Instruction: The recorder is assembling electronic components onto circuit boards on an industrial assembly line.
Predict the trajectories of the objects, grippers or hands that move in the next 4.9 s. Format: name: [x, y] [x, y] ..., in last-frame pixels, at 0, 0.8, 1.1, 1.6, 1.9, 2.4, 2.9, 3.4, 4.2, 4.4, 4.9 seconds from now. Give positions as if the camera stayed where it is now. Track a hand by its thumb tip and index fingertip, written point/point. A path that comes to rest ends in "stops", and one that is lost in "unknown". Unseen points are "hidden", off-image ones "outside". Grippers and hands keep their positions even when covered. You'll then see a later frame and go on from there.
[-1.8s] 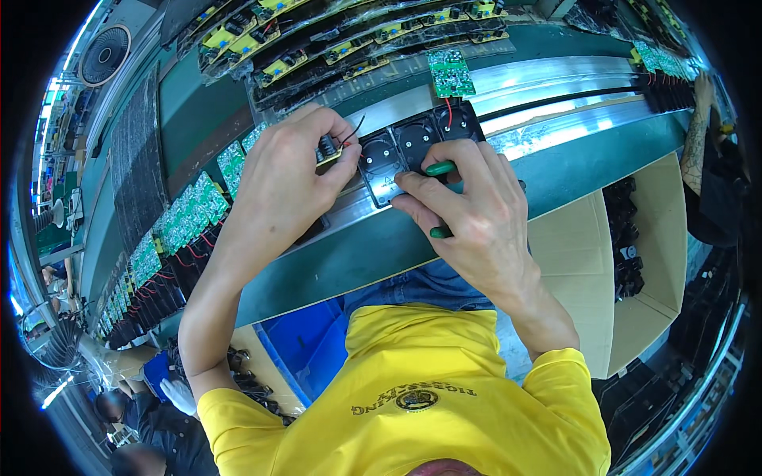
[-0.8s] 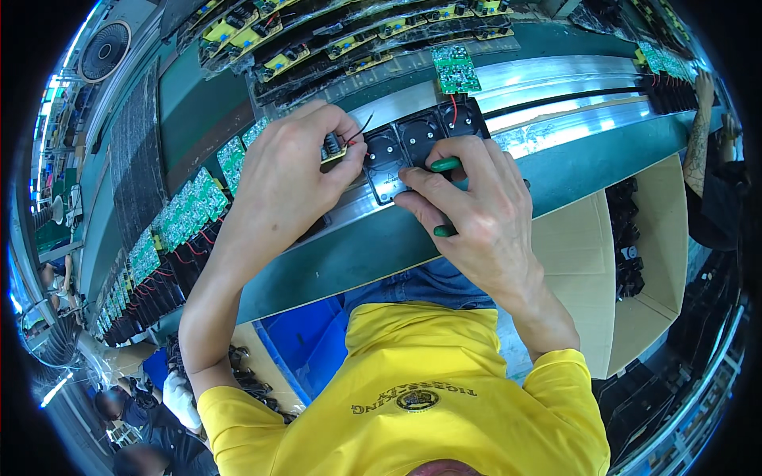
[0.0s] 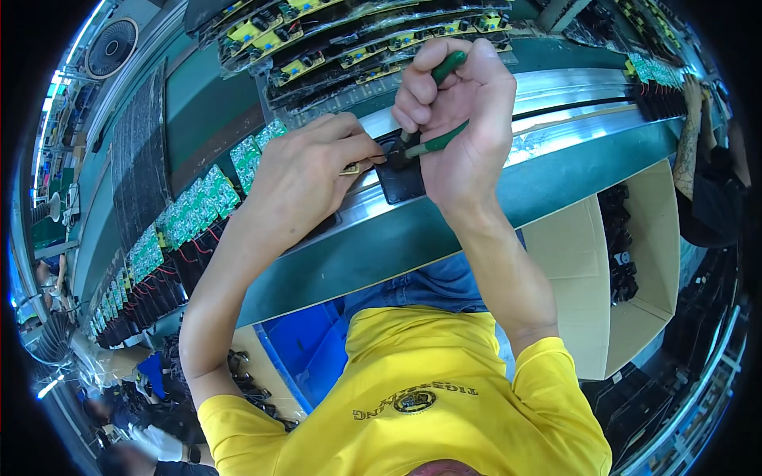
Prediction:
green-handled cutting pliers: [431, 119] [423, 109] [466, 189] [463, 189] [463, 189] [492, 173] [426, 107] [475, 130] [542, 158] [545, 162] [541, 176]
green and yellow circuit board with wires: [348, 168] [363, 166] [362, 164] [361, 159] [367, 158] hidden hidden hidden [319, 126] [309, 119] [309, 119]
black plastic casing: [400, 170] [400, 170] [400, 170] [400, 170] [400, 170] [400, 170] [400, 170] [400, 170] [347, 194] [344, 189] [344, 189]
left hand: [359, 164]/[366, 157] [368, 160]/[365, 158] [371, 161]/[369, 153] [374, 153]/[371, 149] [381, 150]/[377, 150] [383, 155]/[378, 153] [386, 159]/[380, 158] [384, 164]/[380, 155] [337, 162]/[350, 137] [278, 46]/[271, 10] outside
right hand: [474, 48]/[405, 57] [441, 47]/[390, 35] [433, 190]/[425, 162] [430, 191]/[432, 171] [431, 192]/[432, 172] [419, 163]/[411, 126] [433, 45]/[389, 63] [451, 102]/[411, 97] [492, 156]/[495, 128] [495, 156]/[496, 130] [484, 176]/[484, 145]

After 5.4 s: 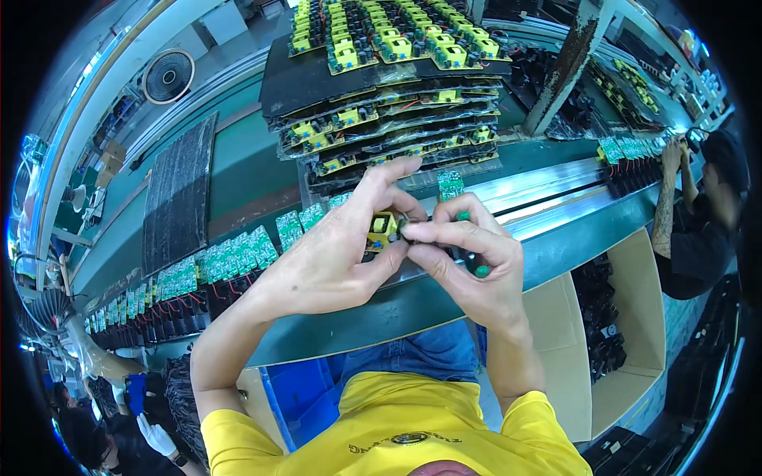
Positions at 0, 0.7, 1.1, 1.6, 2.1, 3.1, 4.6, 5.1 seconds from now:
green-handled cutting pliers: [472, 246] [503, 236] [474, 265] hidden hidden hidden hidden [462, 271]
green and yellow circuit board with wires: [381, 232] [405, 238] [397, 227] [398, 225] [399, 226] [401, 228] hidden [410, 236]
left hand: [403, 252]/[418, 171] [433, 251]/[430, 236] [408, 234]/[405, 226] [403, 230]/[399, 228] [406, 232]/[401, 231] [403, 232]/[398, 232] [408, 235]/[412, 228] [406, 238]/[416, 228]
right hand: [414, 259]/[412, 229] [445, 244]/[441, 225] [449, 262]/[450, 246] unknown

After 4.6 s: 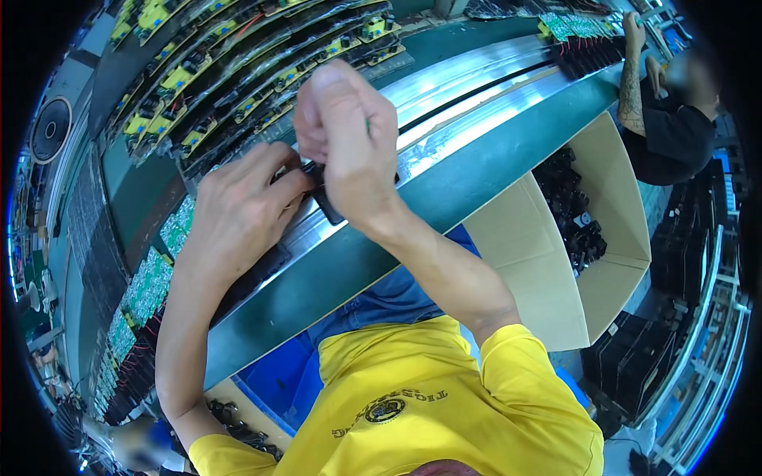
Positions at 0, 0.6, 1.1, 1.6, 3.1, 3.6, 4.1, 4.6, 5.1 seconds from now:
green-handled cutting pliers: hidden [386, 210] [387, 211] hidden [342, 130] [414, 205] [407, 199] [495, 217] [408, 233]
green and yellow circuit board with wires: hidden [300, 194] [300, 189] [300, 186] hidden hidden hidden [236, 167] hidden
green and yellow circuit board with wires: [336, 111] [336, 111] [336, 111] [336, 111] hidden hidden [338, 125] [271, 158] [270, 157]
black plastic casing: [326, 196] [326, 196] [326, 196] [326, 196] [326, 196] [307, 214] [290, 230] [274, 245] hidden
black plastic casing: [358, 162] [358, 162] [358, 162] [358, 162] [358, 162] [358, 162] [360, 174] [324, 199] [315, 201]
left hand: [299, 191]/[299, 181] [301, 194]/[308, 176] [310, 178]/[309, 178] [312, 177]/[309, 178] [322, 181]/[319, 176] [320, 188]/[310, 177] [341, 130]/[336, 95] [304, 210]/[303, 173] [438, 242]/[386, 158]
right hand: [313, 84]/[287, 103] [365, 214]/[352, 198] [363, 215]/[353, 200] unknown

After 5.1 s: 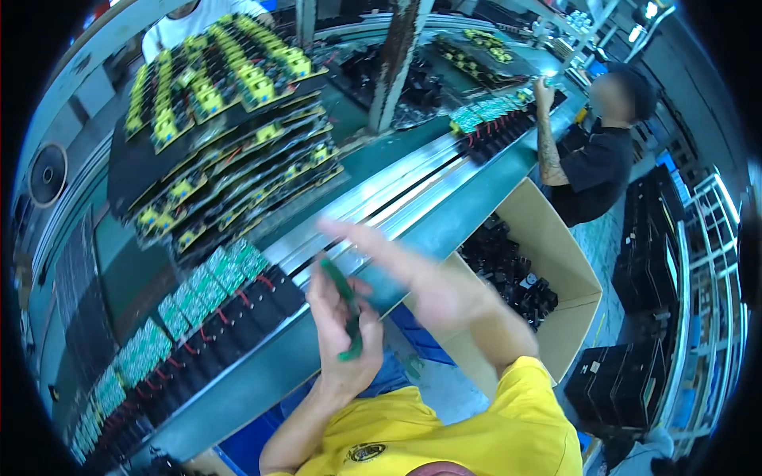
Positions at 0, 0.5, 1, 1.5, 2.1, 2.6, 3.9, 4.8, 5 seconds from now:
green-handled cutting pliers: [348, 312] [379, 340] [385, 335] [397, 330] [387, 334] [390, 338] [346, 380] [319, 390] [311, 401]
batch of green circuit boards with black casings: hidden [499, 128] [490, 139] [413, 182] [416, 182] [406, 184] [176, 371] [158, 372] [150, 380]
batch of green circuit boards with black casings: [479, 131] [473, 143] [450, 164] [331, 232] [316, 234] stops
left hand: [373, 317]/[326, 259] [385, 348]/[385, 306] [391, 345]/[393, 303] [398, 341]/[405, 298] [395, 341]/[395, 301] [395, 346]/[397, 303] [360, 390]/[354, 360] [329, 398]/[322, 371] [316, 406]/[299, 375]
right hand: [391, 289]/[339, 202] [511, 111]/[520, 122] [503, 125]/[508, 129] [441, 178]/[440, 170] [391, 194]/[368, 150] [385, 208]/[357, 159] [164, 376]/[138, 335] [144, 382]/[120, 338] [132, 375]/[107, 328]

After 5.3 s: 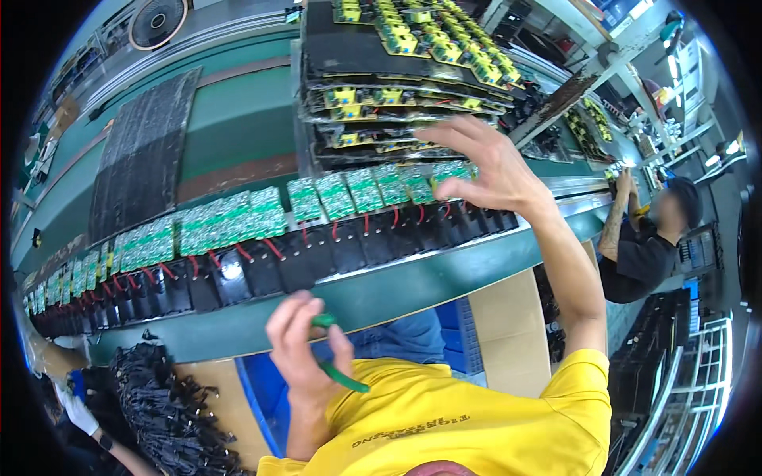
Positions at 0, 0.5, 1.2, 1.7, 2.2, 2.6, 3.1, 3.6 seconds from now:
green-handled cutting pliers: [330, 355] [305, 322] [308, 329] [303, 327] [323, 340] [555, 278] [516, 322] [502, 323]
batch of green circuit boards with black casings: [238, 244] [238, 244] [238, 244] [238, 244] [238, 244] [238, 244] [238, 244] [219, 246]
batch of green circuit boards with black casings: [458, 205] [462, 202] [454, 212] [351, 224] [360, 218] [360, 218] [350, 212] [284, 229]
left hand: [331, 325]/[314, 296] [302, 309]/[289, 280] [310, 311]/[292, 280] [307, 310]/[288, 278] [334, 312]/[306, 274] [529, 298]/[531, 249] [455, 228]/[452, 217] [333, 258]/[335, 247]
right hand: [423, 204]/[412, 136] [443, 215]/[435, 160] [432, 217]/[438, 159] [332, 228]/[329, 174] [376, 258]/[379, 142] [536, 281]/[550, 240] [528, 314]/[520, 285] [515, 301]/[508, 289]

